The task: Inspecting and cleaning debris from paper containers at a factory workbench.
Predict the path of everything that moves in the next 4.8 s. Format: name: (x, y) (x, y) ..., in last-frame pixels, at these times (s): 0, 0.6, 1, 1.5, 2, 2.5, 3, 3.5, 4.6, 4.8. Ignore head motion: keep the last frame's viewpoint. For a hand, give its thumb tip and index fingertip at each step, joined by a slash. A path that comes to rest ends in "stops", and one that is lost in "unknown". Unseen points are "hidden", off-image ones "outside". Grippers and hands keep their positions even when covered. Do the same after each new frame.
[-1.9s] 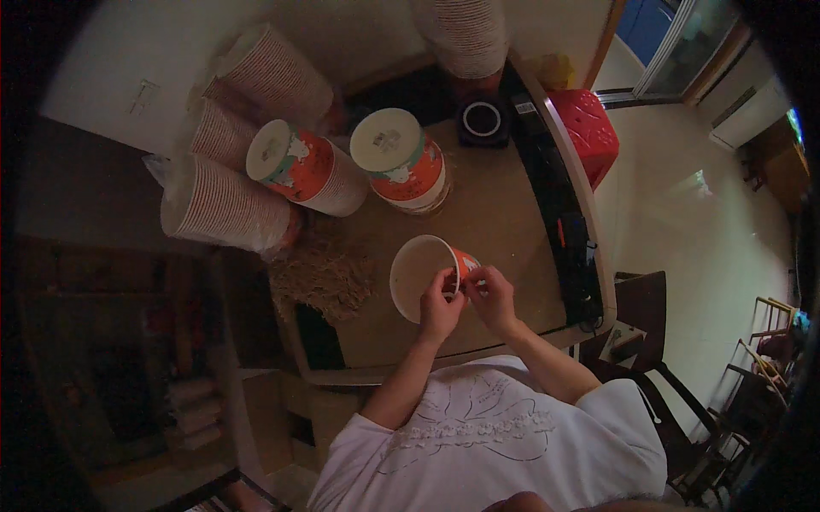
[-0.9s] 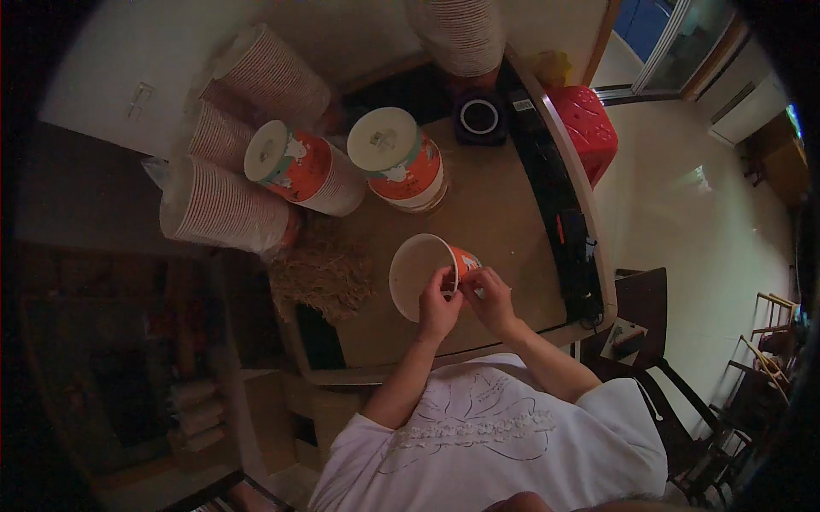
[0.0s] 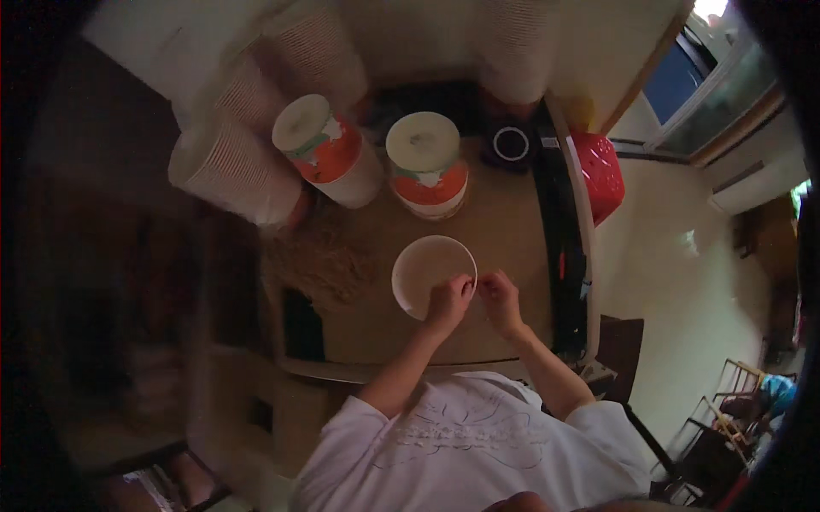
left hand: (469, 286)/(470, 282) (466, 287)/(463, 287) (478, 288)/(464, 269) (470, 279)/(466, 264) (481, 280)/(481, 281) (478, 283)/(480, 282) (482, 280)/(478, 279) (474, 276)/(479, 283) (473, 298)/(472, 293) (473, 299)/(472, 294)
right hand: (481, 286)/(481, 283) (475, 287)/(475, 265) (476, 288)/(471, 266) (483, 283)/(482, 270) (499, 271)/(499, 266) (484, 279)/(481, 277) (489, 277)/(489, 276) (484, 291)/(487, 292) stops

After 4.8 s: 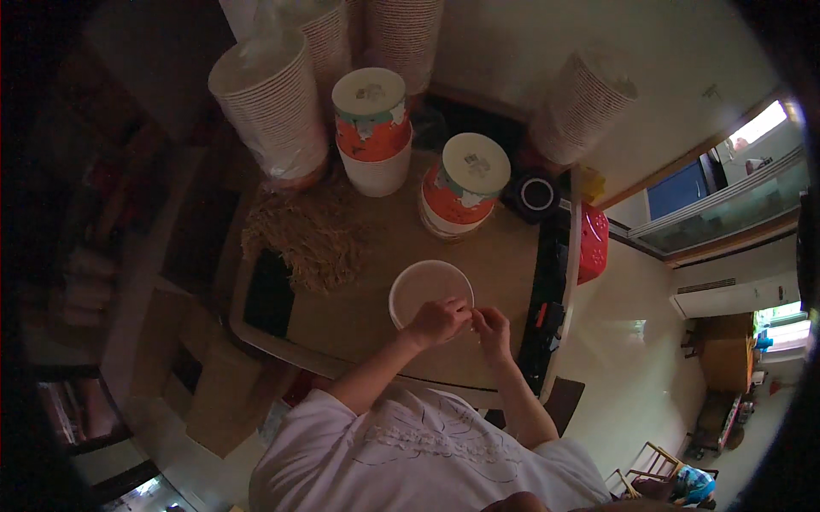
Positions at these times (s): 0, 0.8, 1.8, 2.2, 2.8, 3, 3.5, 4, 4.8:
piece of jute twine: hidden (470, 313) (465, 314) (457, 313) stops
left hand: (464, 322)/(464, 317) (464, 314)/(462, 311) (461, 314)/(456, 312) (452, 311)/(452, 313) (451, 311)/(452, 314) stops

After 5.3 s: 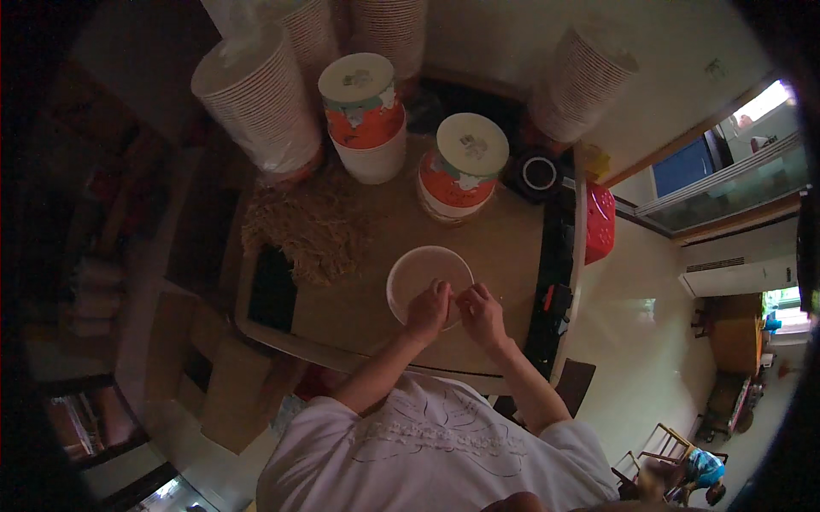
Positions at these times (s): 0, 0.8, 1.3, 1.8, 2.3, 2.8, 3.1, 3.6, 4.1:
orange and white paper bucket: (430, 288) (431, 286) (456, 266) (454, 266) (454, 266) (454, 266) (451, 259) stops
piece of jute twine: (454, 294) (477, 315) (454, 316) (454, 316) (455, 317) (447, 326) (449, 326) (449, 324) (440, 331)
left hand: (447, 296)/(446, 293) (472, 339)/(472, 334) (453, 322)/(456, 319) (450, 321)/(451, 322) (448, 322)/(449, 324) (444, 310)/(446, 311) (441, 303)/(444, 300) (445, 306)/(448, 304) (444, 309)/(446, 308)
right hand: (466, 303)/(463, 301) (480, 322)/(473, 324) (454, 328)/(450, 330) (449, 332)/(445, 330) (450, 330)/(449, 335) (448, 339)/(447, 342) (448, 345)/(450, 350) (447, 346)/(449, 351) (444, 340)/(445, 341)

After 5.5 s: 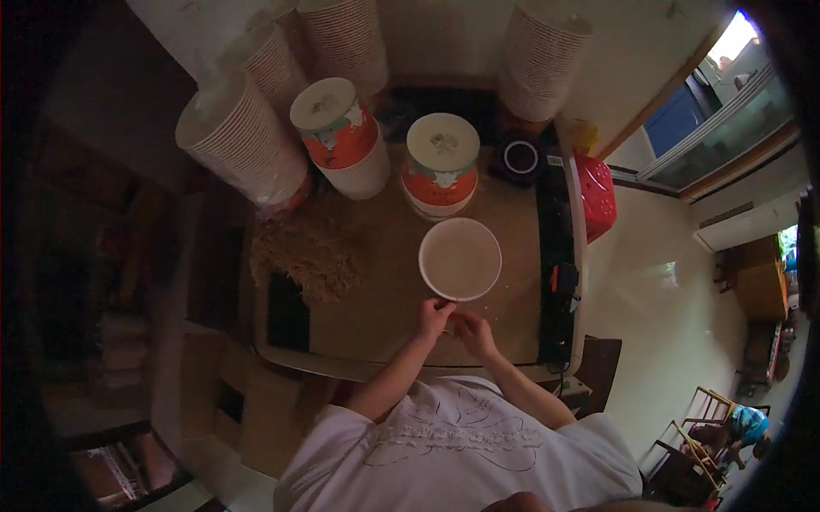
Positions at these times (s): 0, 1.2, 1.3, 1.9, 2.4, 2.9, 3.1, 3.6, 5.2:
orange and white paper bucket: (460, 260) (413, 297) (413, 297) (415, 294) (391, 292) (406, 294) stops
piece of jute twine: (450, 330) (373, 292) (374, 292) (369, 283) hidden hidden hidden hidden hidden
left hand: (455, 303)/(453, 308) (368, 288)/(366, 285) (369, 287)/(367, 283) (448, 308)/(444, 294) (419, 319)/(420, 303) (471, 321)/(474, 317) (473, 320)/(470, 320) (473, 317)/(466, 320) (457, 322)/(453, 319)
right hand: (456, 321)/(449, 316) (537, 301)/(532, 300) (545, 300)/(538, 297) (486, 304)/(488, 293) (510, 294)/(509, 284) (481, 324)/(478, 301) (483, 323)/(480, 312) (478, 323)/(474, 326) (467, 324)/(467, 325)

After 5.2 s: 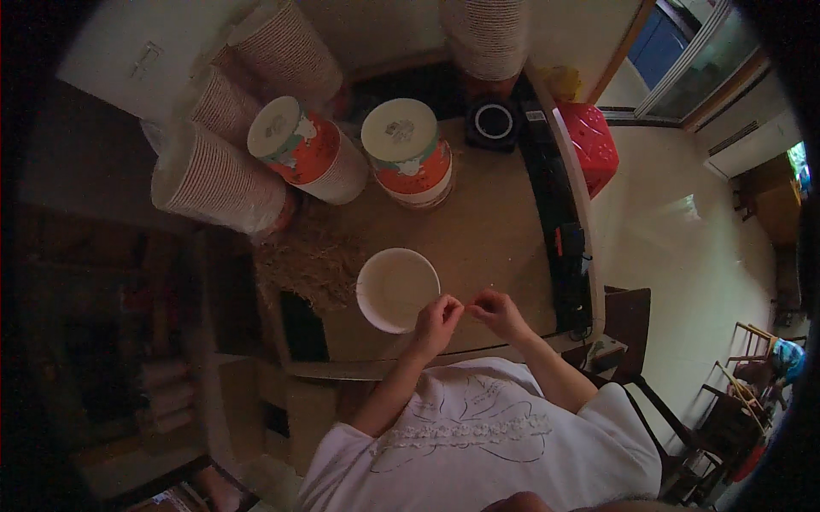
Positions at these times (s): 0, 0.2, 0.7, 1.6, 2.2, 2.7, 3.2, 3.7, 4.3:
orange and white paper bucket: (398, 291) (396, 292) (397, 280) (404, 281) (423, 287) (426, 291) stops
left hand: (459, 308)/(454, 306) (437, 307)/(431, 296) (412, 301)/(413, 290) (435, 303)/(435, 287) (458, 283)/(457, 281) (464, 290)/(461, 285) (463, 272)/(461, 268) (472, 274)/(471, 273) (477, 284)/(481, 290)
right hand: (470, 308)/(471, 309) (458, 305)/(459, 307) (429, 295)/(430, 291) (445, 294)/(446, 290) (475, 277)/(471, 269) (463, 289)/(455, 274) (470, 286)/(465, 280) (483, 285)/(479, 284) (476, 306)/(472, 304)

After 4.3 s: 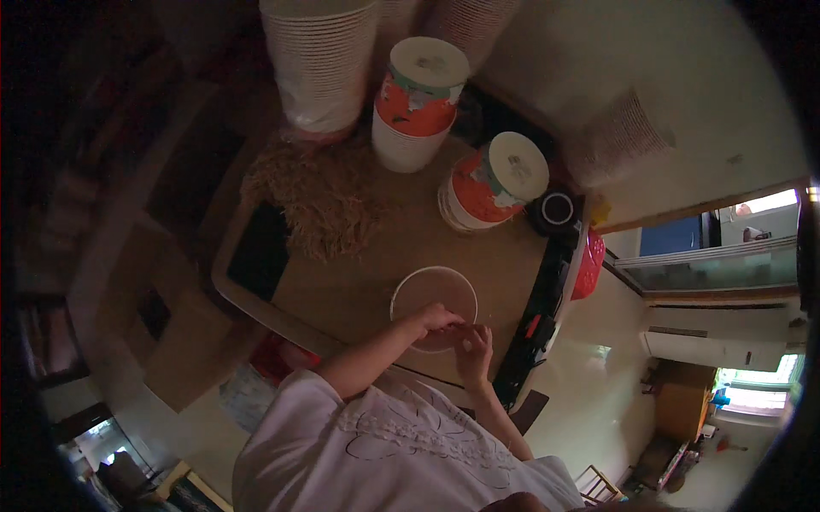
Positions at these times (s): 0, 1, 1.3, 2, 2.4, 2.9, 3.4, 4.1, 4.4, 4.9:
left hand: (465, 320)/(463, 327) (459, 318)/(459, 325) (456, 313)/(457, 317) (453, 338)/(455, 333) (453, 332)/(452, 327) (450, 327)/(449, 322) (452, 330)/(449, 325) (446, 328)/(442, 327) (438, 327)/(434, 326) (438, 325)/(437, 326)

